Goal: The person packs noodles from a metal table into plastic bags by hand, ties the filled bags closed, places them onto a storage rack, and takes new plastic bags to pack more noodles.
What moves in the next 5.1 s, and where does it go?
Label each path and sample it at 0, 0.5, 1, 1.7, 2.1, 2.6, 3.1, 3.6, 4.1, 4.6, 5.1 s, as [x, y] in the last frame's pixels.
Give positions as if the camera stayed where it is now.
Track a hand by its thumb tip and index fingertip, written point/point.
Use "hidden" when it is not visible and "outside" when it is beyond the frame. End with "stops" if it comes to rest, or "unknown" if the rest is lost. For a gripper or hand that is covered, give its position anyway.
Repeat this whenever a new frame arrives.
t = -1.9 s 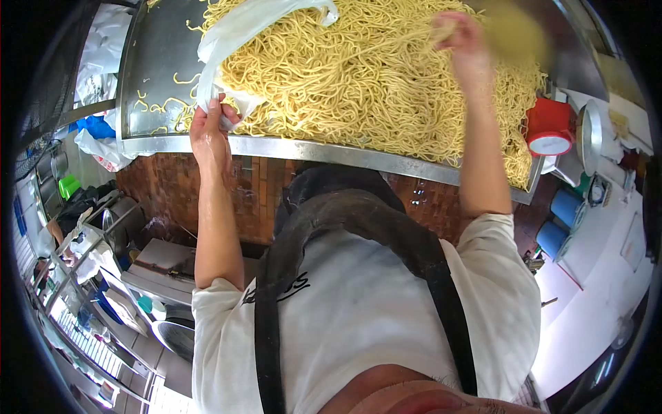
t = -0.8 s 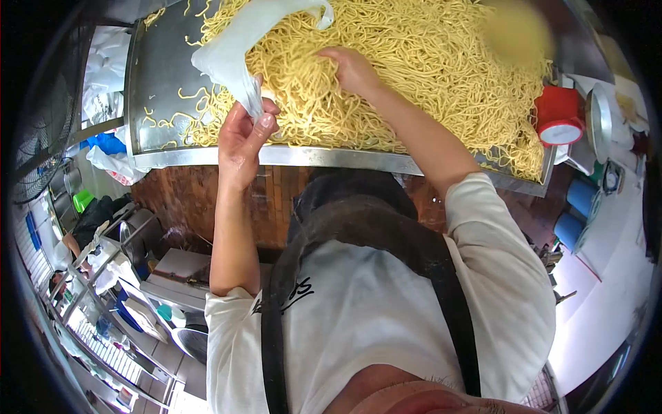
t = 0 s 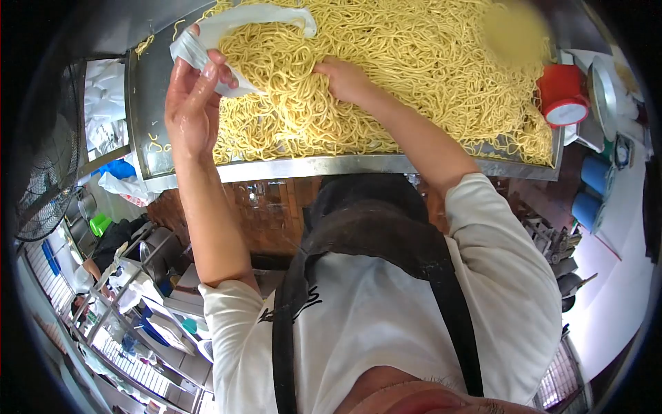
white plastic bag: [240, 47] [243, 54] [238, 60] [216, 64] [220, 73] [206, 73] [211, 97] [228, 115] [227, 100] [227, 119] [229, 114]
left hand: [217, 67]/[204, 33] [320, 147]/[293, 106] [294, 131]/[267, 94] [267, 136]/[242, 100] [300, 165]/[264, 103] [236, 110]/[231, 83] [132, 130]/[152, 95] [182, 166]/[184, 128] [208, 153]/[211, 111] [179, 163]/[179, 128] [182, 159]/[182, 128]
right hand: [333, 82]/[317, 72] [233, 55]/[221, 37] [371, 68]/[359, 46] [389, 113]/[363, 87] [241, 54]/[231, 56] [292, 91]/[279, 62] [239, 112]/[211, 93] [359, 85]/[340, 60] [221, 132]/[203, 114] [281, 73]/[263, 53] [263, 145]/[221, 122]

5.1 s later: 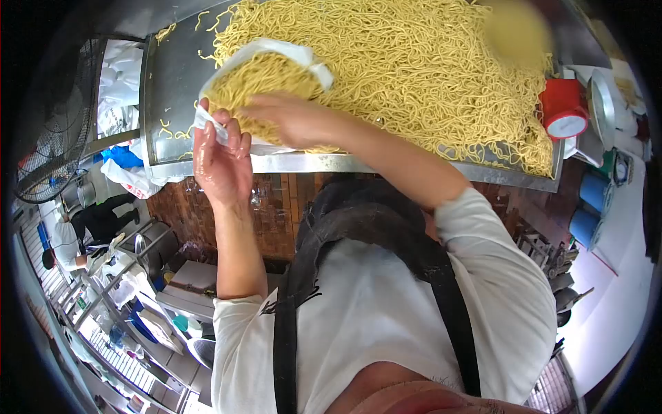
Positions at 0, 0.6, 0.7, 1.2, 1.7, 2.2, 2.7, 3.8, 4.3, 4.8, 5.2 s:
white plastic bag: [261, 91] [278, 78] [278, 96] [274, 87] [274, 89] [267, 103] [279, 105] [289, 92] [288, 96] [290, 99] [288, 104]
left hand: [209, 127]/[211, 100] [229, 105]/[229, 57] [215, 101]/[216, 68] [219, 128]/[218, 96] [224, 105]/[233, 69] [218, 140]/[211, 105] [229, 144]/[220, 106] [364, 117]/[358, 79] [298, 120]/[278, 116] [238, 100]/[229, 89] [221, 148]/[229, 133]
right hand: [284, 131]/[246, 102] [238, 54]/[219, 59] [254, 88]/[247, 89] [277, 108]/[266, 104] [303, 92]/[301, 68] [294, 38]/[280, 29] [256, 78]/[250, 71] [360, 118]/[351, 97] [438, 72]/[432, 65] [406, 89]/[411, 72] [277, 119]/[259, 115]

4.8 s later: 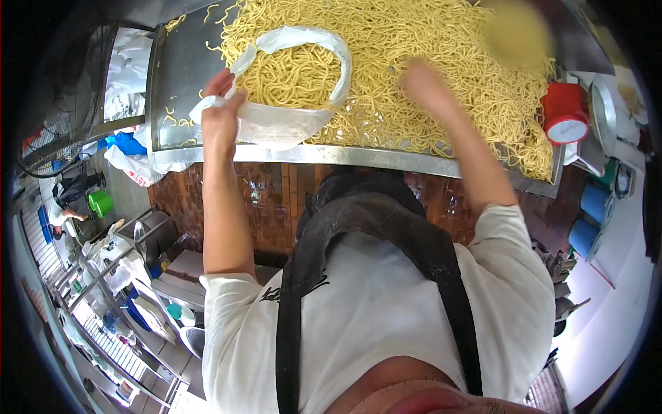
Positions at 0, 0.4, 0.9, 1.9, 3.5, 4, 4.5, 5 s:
white plastic bag: [288, 88] [281, 89] [283, 86] [273, 85] [641, 171] [630, 163] [619, 156] [621, 145]
left hand: [239, 86]/[231, 77] [218, 126]/[226, 114] [255, 122]/[241, 93] [208, 138]/[223, 123] unknown
right hand: [401, 83]/[409, 67] [274, 106]/[258, 102] [333, 97]/[332, 92] [334, 10]/[325, 9] unknown

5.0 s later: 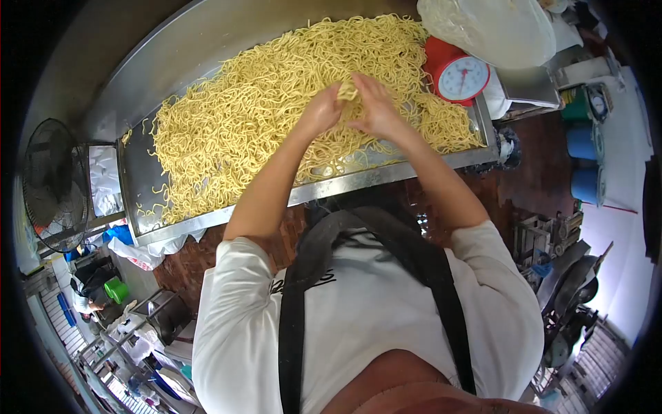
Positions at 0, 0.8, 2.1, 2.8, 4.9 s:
white plastic bag: [484, 26] [484, 26] [530, 25] [499, 11] hidden
handful of yellow noodles: [348, 95] [385, 67] [509, 58] outside hidden
left hand: [344, 100]/[344, 88] [319, 73]/[319, 78] outside outside unknown
right hand: [357, 99]/[356, 78] [364, 68]/[364, 55] [490, 43]/[488, 32] outside unknown

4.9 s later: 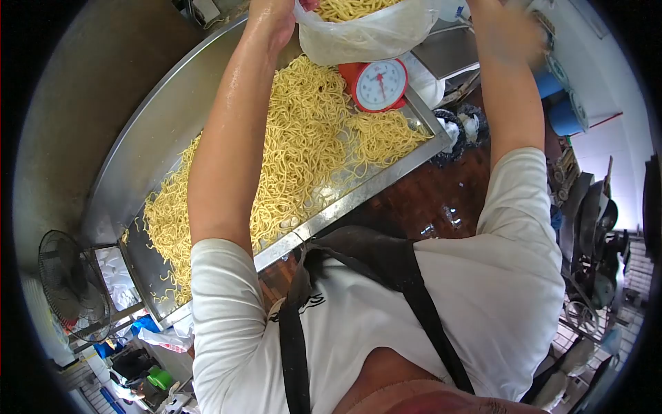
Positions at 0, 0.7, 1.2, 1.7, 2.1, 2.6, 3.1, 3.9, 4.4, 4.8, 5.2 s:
white plastic bag: hidden hidden [256, 231] [259, 227] [252, 229] [243, 236] [261, 215] [272, 206] [301, 207] [424, 247] [531, 311]

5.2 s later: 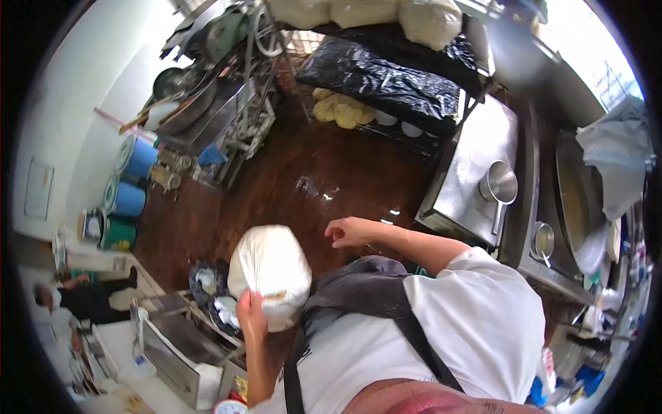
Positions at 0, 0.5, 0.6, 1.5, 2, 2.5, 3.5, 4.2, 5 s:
white plastic bag: [269, 274] [350, 74] [356, 46] outside outside outside stops
white plastic bag: hidden hidden hidden hidden hidden hidden hidden [629, 198] [537, 209]
left hand: [255, 293]/[257, 302] [329, 48]/[333, 49] [344, 15]/[349, 17] outside outside outside [473, 17]/[486, 14] [621, 174]/[622, 169] [529, 219]/[536, 224]
right hand: [336, 248]/[329, 236] [342, 137]/[392, 107] [346, 104]/[397, 79] [408, 123]/[422, 122] [423, 125]/[434, 123] [461, 151]/[467, 146] [601, 171]/[601, 178] [606, 191]/[619, 194] [475, 226]/[478, 228]

